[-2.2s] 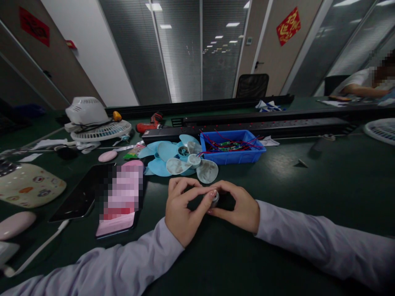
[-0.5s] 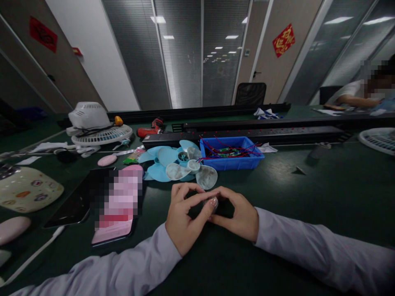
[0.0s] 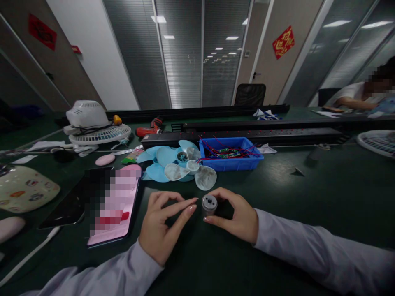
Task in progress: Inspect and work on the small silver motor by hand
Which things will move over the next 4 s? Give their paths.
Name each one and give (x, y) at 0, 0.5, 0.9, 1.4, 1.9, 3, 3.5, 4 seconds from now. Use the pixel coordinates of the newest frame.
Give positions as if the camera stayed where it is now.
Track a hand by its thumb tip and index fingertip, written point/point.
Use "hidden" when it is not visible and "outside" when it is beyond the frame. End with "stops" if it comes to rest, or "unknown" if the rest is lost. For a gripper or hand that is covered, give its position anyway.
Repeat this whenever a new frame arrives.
left hand: (191, 208)/(197, 199) (194, 200)/(200, 191) (207, 199)/(215, 192) (205, 201)/(217, 189) (191, 210)/(197, 202) (205, 199)/(215, 191) (211, 210)/(210, 183) (211, 219)/(207, 184)
right hand: (206, 221)/(206, 202) (206, 220)/(206, 202) (206, 220)/(206, 202) (206, 220)/(207, 203) (206, 222)/(206, 202) (205, 220)/(206, 202) (211, 215)/(207, 192) (211, 204)/(206, 200)

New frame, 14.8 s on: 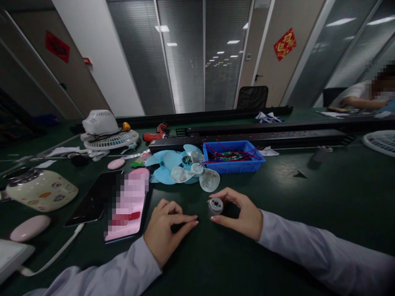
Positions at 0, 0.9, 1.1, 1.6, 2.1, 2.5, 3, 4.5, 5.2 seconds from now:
small silver cylindrical motor: (215, 207) (217, 207) (217, 207) (217, 207) (216, 207) (215, 207) (218, 207) (220, 215) (218, 212)
left hand: (194, 222)/(197, 216) (214, 202)/(217, 198) (213, 200)/(216, 197) (214, 203)/(217, 199) (203, 195)/(206, 191) (200, 209)/(203, 204) (214, 202)/(218, 197) (196, 210)/(201, 204) (211, 202)/(213, 199)
right hand: (213, 220)/(211, 199) (213, 220)/(213, 202) (213, 219)/(212, 202) (213, 219)/(212, 202) (213, 221)/(212, 201) (213, 221)/(211, 200) (213, 220)/(212, 202) (214, 232)/(216, 211) (212, 228)/(213, 209)

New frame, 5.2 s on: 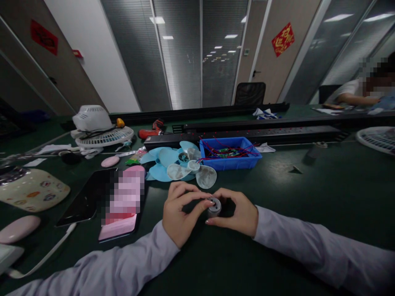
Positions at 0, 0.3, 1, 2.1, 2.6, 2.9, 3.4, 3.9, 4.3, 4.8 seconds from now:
left hand: (207, 199)/(210, 195) (212, 199)/(214, 196) (212, 203)/(220, 193) (193, 202)/(198, 197) (212, 202)/(219, 195) (214, 208)/(218, 187) (202, 198)/(208, 195) (190, 203)/(195, 196) (212, 203)/(217, 198) (213, 205)/(222, 197)

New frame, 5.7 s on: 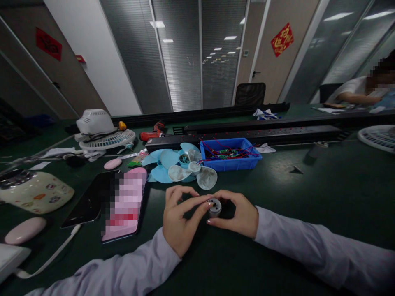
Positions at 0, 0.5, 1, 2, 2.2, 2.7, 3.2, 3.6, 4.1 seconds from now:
left hand: (203, 202)/(209, 196) (209, 205)/(221, 195) (198, 202)/(203, 194) (212, 202)/(218, 195) (211, 203)/(220, 196) (208, 200)/(212, 193) (194, 210)/(198, 201) (210, 202)/(218, 193) (212, 205)/(222, 197)

